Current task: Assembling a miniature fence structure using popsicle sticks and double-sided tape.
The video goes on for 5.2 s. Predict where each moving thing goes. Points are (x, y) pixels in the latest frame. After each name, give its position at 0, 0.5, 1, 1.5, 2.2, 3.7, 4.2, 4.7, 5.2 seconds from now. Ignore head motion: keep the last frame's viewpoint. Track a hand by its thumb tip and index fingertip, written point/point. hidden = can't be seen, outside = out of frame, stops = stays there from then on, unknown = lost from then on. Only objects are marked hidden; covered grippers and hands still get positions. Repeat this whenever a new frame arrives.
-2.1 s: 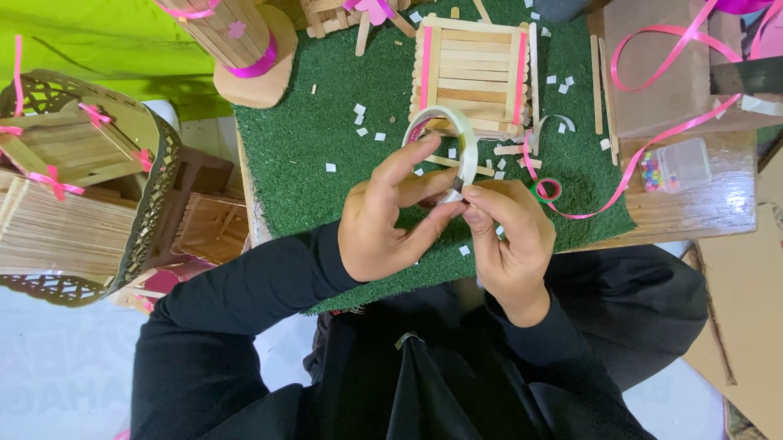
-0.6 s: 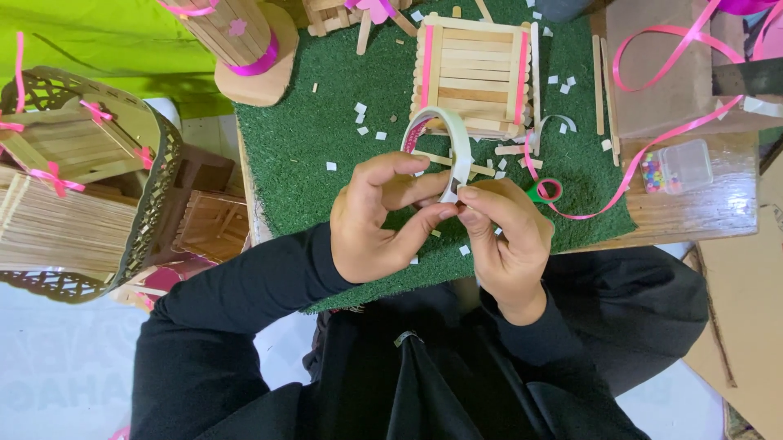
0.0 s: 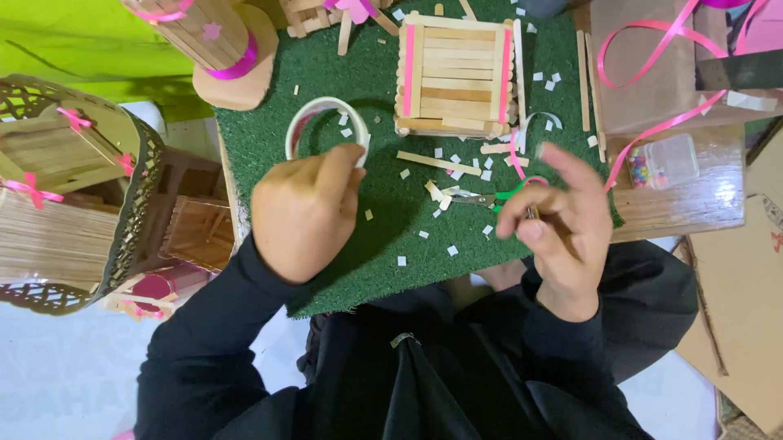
white double-sided tape roll: (328, 136) (338, 149) stops
yellow craft knife: (532, 214) (551, 243) (516, 247) (497, 219) (481, 236) stops
cut popsicle stick: (462, 123) (462, 123) (462, 123) (462, 123) (462, 123) (470, 124) (482, 165) (444, 183) (435, 197)
small white piece of tape: (541, 152) (469, 200) (446, 191) (440, 184) (459, 197) (510, 66) (603, 100) (505, 145) (452, 200)
left hand: (350, 171)/(352, 158) (449, 191)/(461, 171) (434, 187)/(419, 169) (424, 181)/(389, 168) (435, 202)/(418, 186) (403, 165)/(379, 140) (442, 177)/(432, 140) (436, 185)/(440, 172) (435, 202)/(445, 183)
right hand: (526, 224)/(547, 141) (513, 266)/(470, 195) (483, 268)/(448, 189) (475, 243)/(480, 162) (469, 195)/(466, 197) (495, 121)/(512, 76) (493, 167)/(605, 95) (459, 203)/(506, 148) (466, 194)/(461, 197)

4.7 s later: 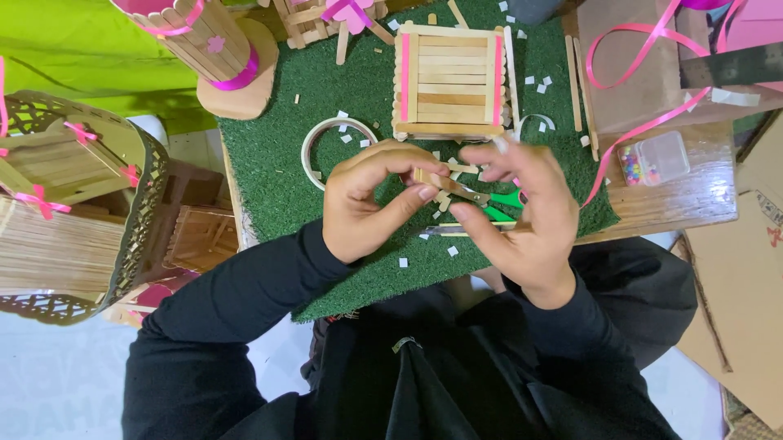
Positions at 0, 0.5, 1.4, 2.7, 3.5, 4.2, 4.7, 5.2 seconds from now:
cut popsicle stick: (443, 182) (435, 196) (435, 207) (439, 205) (470, 182) (454, 159) (456, 162) (461, 169)
small white piece of tape: (500, 144) (452, 198) (445, 203) hidden hidden hidden hidden hidden
left hand: (435, 185)/(439, 172) (436, 200)/(445, 182) (436, 206)/(447, 192) (425, 200)/(445, 194) (443, 197)/(447, 182) (436, 195)/(452, 169) (442, 191)/(447, 173) (445, 199)/(447, 180)
right hand: (458, 201)/(501, 147) (465, 191)/(460, 195) (458, 193)/(456, 198) (453, 193)/(457, 166) (455, 180)/(472, 163) (450, 177)/(481, 184) (449, 189)/(487, 210) (450, 186)/(478, 203)

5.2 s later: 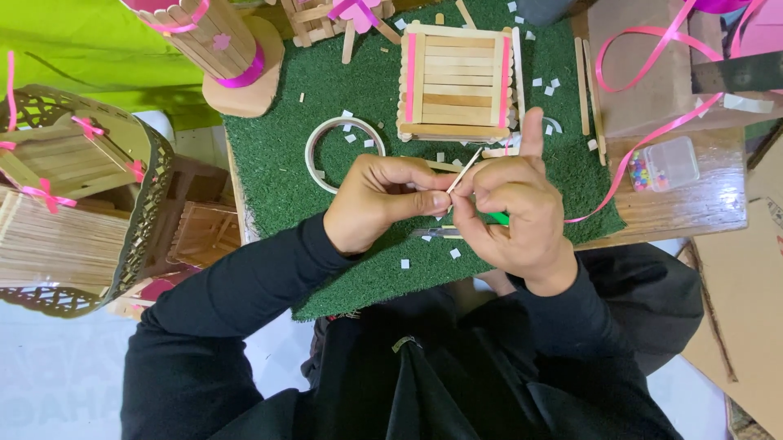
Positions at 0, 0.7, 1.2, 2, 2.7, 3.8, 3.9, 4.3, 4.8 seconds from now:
cut popsicle stick: (465, 171) (468, 173) (470, 175) (467, 178) (470, 180) (474, 187) (473, 187) (475, 182) (471, 174)
left hand: (448, 200)/(451, 181) (447, 206)/(457, 178) (447, 208)/(459, 181) (450, 203)/(454, 185) (449, 212)/(459, 184) (449, 219)/(464, 197) (449, 218)/(464, 198) (451, 213)/(464, 187) (448, 208)/(461, 188)
right hand: (454, 188)/(482, 206) (465, 178)/(471, 191) (460, 182)/(468, 192) (460, 198)/(503, 229) (461, 190)/(475, 195) (463, 199)/(472, 208) (464, 198)/(471, 208) (475, 200)/(464, 202) (473, 195)/(468, 197)

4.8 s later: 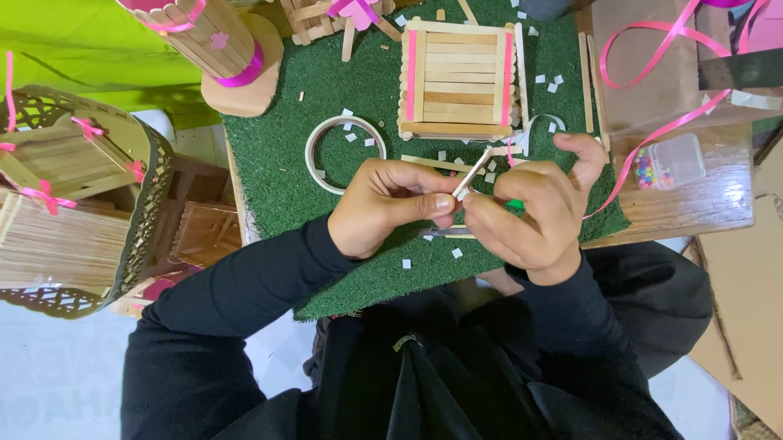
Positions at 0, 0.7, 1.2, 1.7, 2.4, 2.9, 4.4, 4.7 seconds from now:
cut popsicle stick: (472, 172) (428, 125) (394, 95) (415, 112) (444, 130) (446, 133) stops
short cut popsicle stick: (504, 150) (504, 150) (498, 150) (522, 150) (461, 159) (457, 151) stops
left hand: (449, 207)/(462, 187) (417, 170)/(424, 137) (393, 138)/(399, 110) (409, 149)/(420, 129) (432, 169)/(446, 150) stops
right hand: (474, 195)/(469, 196) (574, 176)/(557, 176) (509, 155)/(508, 162) (517, 145)/(520, 145) (460, 151)/(465, 122) (456, 148)/(463, 119) (455, 147)/(477, 95) (455, 147)/(486, 100)

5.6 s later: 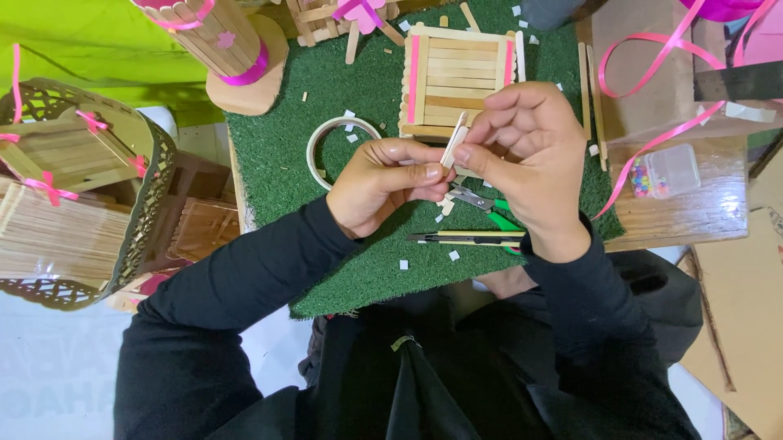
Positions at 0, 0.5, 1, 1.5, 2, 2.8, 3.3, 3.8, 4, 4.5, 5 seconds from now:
cut popsicle stick: (453, 138) (454, 139) (455, 141) (463, 145) (447, 173) (450, 165) (453, 179) (456, 179) (454, 175) (457, 180) (451, 181)
short cut popsicle stick: (455, 148) (454, 147) (454, 148) (463, 147) (447, 173) (451, 165) (455, 179) (457, 179) (456, 175) (457, 180) (452, 181)
left hand: (436, 174)/(446, 158) (436, 175)/(445, 159) (439, 179)/(445, 163) (444, 178)/(455, 162) (438, 169)/(453, 141) (435, 171)/(428, 148) (446, 183)/(449, 165) (444, 181)/(450, 168) (445, 183)/(451, 164) (442, 184)/(453, 169) (448, 183)/(453, 170)
right hand: (453, 149)/(490, 107) (452, 149)/(490, 108) (452, 152)/(486, 112) (460, 149)/(489, 80) (445, 171)/(461, 101) (458, 193)/(470, 155) (469, 180)/(478, 173) (471, 180)/(477, 176) (467, 177)/(475, 165) (468, 175)/(468, 173) (468, 185)/(460, 174)

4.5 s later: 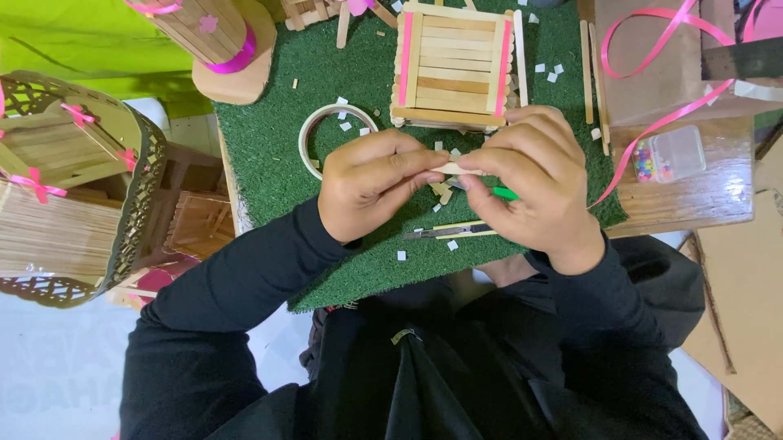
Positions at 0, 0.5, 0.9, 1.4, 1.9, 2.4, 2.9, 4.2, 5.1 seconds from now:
white double-sided tape roll: (338, 142) (338, 142) (338, 142) (338, 142) (338, 142) (338, 142) (338, 142) (341, 138) (361, 120)
cut popsicle stick: (453, 169) (445, 171) (450, 169) (458, 159) (461, 156) (475, 124) (467, 109) stops
short cut popsicle stick: (453, 169) (446, 171) (453, 169) (460, 159) (463, 156) (476, 124) (467, 109) stops
left hand: (437, 174)/(448, 157) (444, 172)/(449, 159) (442, 171)/(446, 156) (444, 172)/(447, 137) (438, 161)/(442, 142) (423, 137)/(407, 87) (411, 130)/(398, 86) (390, 190)/(365, 152) (365, 133)/(366, 93)
right hand: (464, 164)/(464, 161) (465, 174)/(456, 163) (467, 174)/(472, 159) (465, 166)/(494, 130) (485, 162)/(501, 145) (500, 128)/(513, 129) (485, 110)/(493, 102) (526, 220)/(519, 203) (520, 217)/(510, 182)

